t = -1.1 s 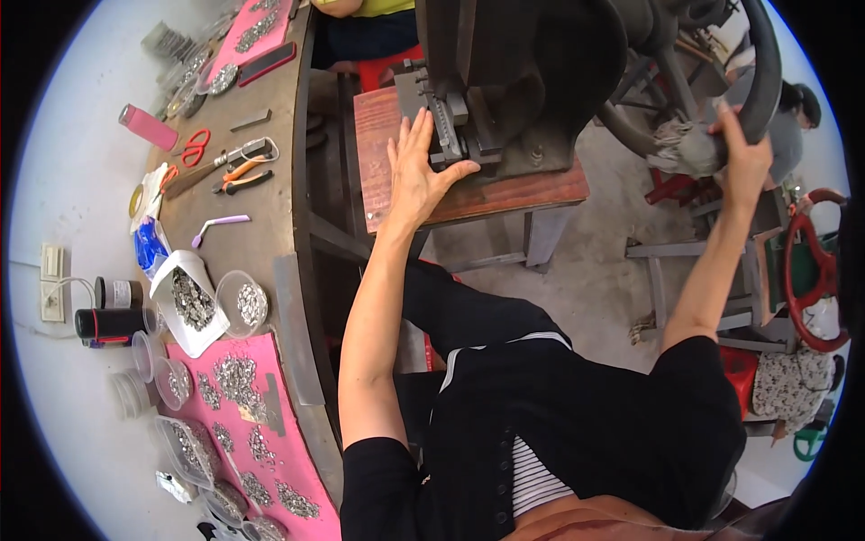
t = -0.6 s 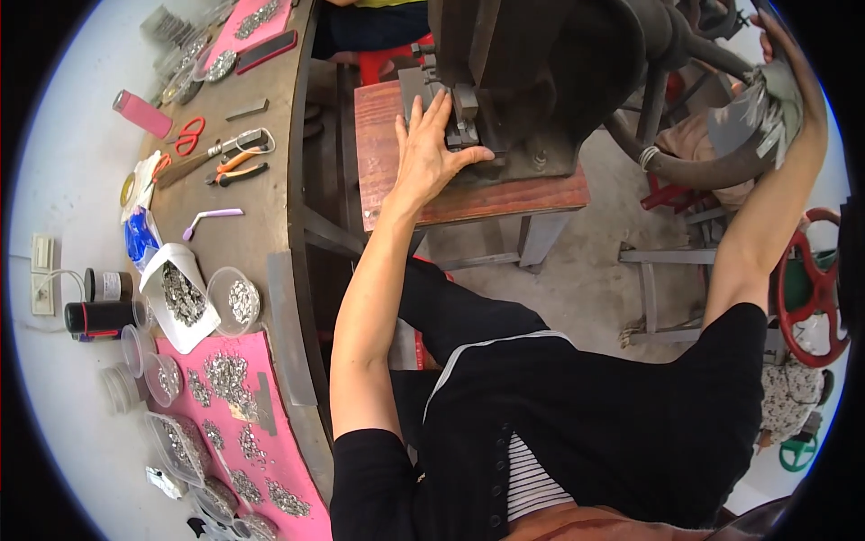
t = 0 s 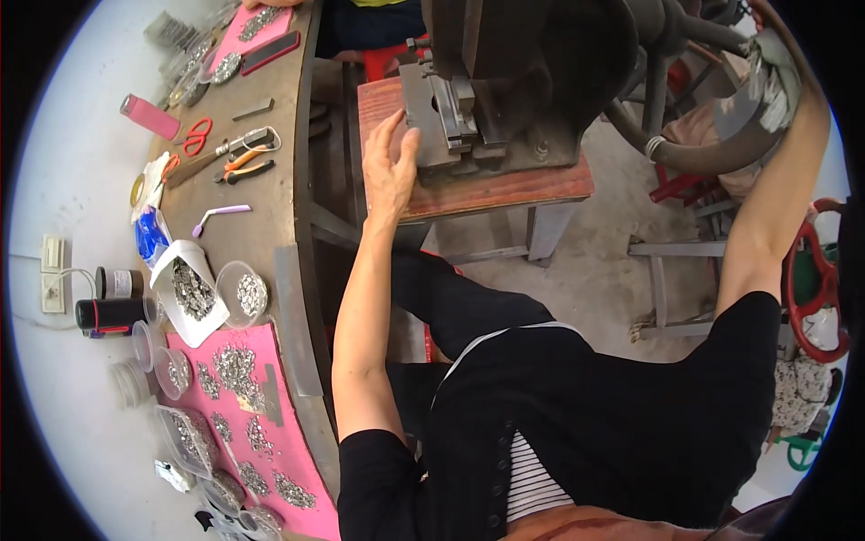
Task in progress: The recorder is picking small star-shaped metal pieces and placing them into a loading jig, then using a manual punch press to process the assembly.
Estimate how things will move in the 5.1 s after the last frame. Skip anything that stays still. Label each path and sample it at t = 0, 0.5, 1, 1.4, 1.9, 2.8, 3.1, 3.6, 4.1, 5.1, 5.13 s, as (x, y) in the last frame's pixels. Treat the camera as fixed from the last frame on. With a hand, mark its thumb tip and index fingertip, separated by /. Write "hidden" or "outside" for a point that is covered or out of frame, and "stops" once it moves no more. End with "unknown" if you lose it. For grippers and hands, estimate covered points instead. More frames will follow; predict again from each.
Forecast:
perforated steel loading jig: (449, 111) (445, 114) (452, 135) (307, 379) (298, 454) (303, 470) (298, 483) (289, 492) stops
long steel jig cover bar: (442, 112) (438, 116) (455, 138) (309, 361) (311, 430) (337, 494) stops
flat gray stepped metal plate: (272, 395) (272, 395) (272, 395) (272, 395) (272, 395) (272, 395) (272, 395) (272, 395) (269, 367) stops
left hand: (420, 135)/(401, 111) (416, 82)/(408, 45) (446, 150)/(435, 131) (330, 360)/(310, 360) (320, 443)/(303, 445) (341, 511)/(344, 494) (332, 476)/(322, 480) (309, 446)/(288, 451) (285, 379)/(261, 371) (272, 372)/(265, 372) (272, 372)/(266, 373)

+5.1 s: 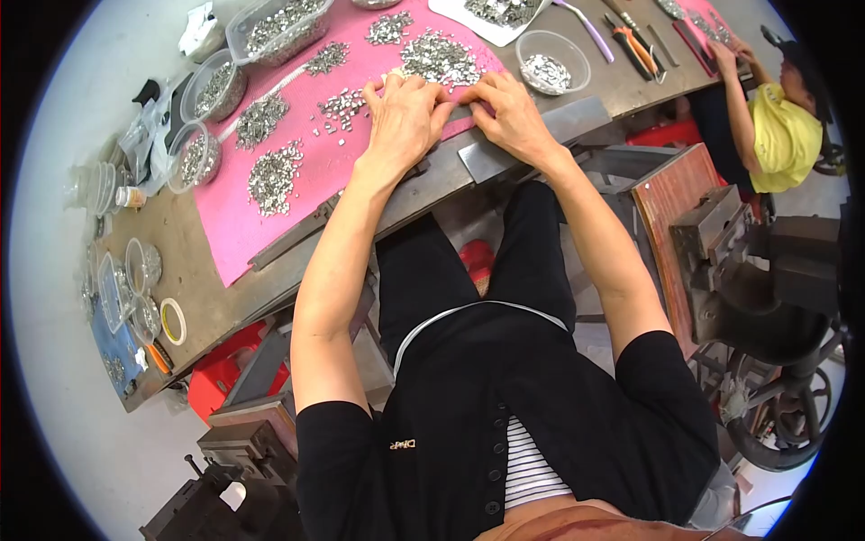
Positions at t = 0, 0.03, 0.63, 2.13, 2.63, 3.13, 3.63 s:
perforated steel loading jig: (409, 172) (409, 172) (409, 172) (380, 179) (372, 184) (359, 189) (336, 211)
flat gray stepped metal plate: (454, 97) (454, 98) (447, 111) (422, 119) stops
left hand: (446, 109)/(440, 101) (446, 110)/(440, 102) (433, 109)/(430, 106) (391, 166)/(386, 157) (369, 177)/(363, 170) stops
right hand: (472, 107)/(466, 99) (473, 107)/(466, 99) (463, 106)/(463, 99) (453, 124)/(444, 119) (454, 92)/(462, 90) (450, 93)/(456, 90) (397, 171)/(393, 162)

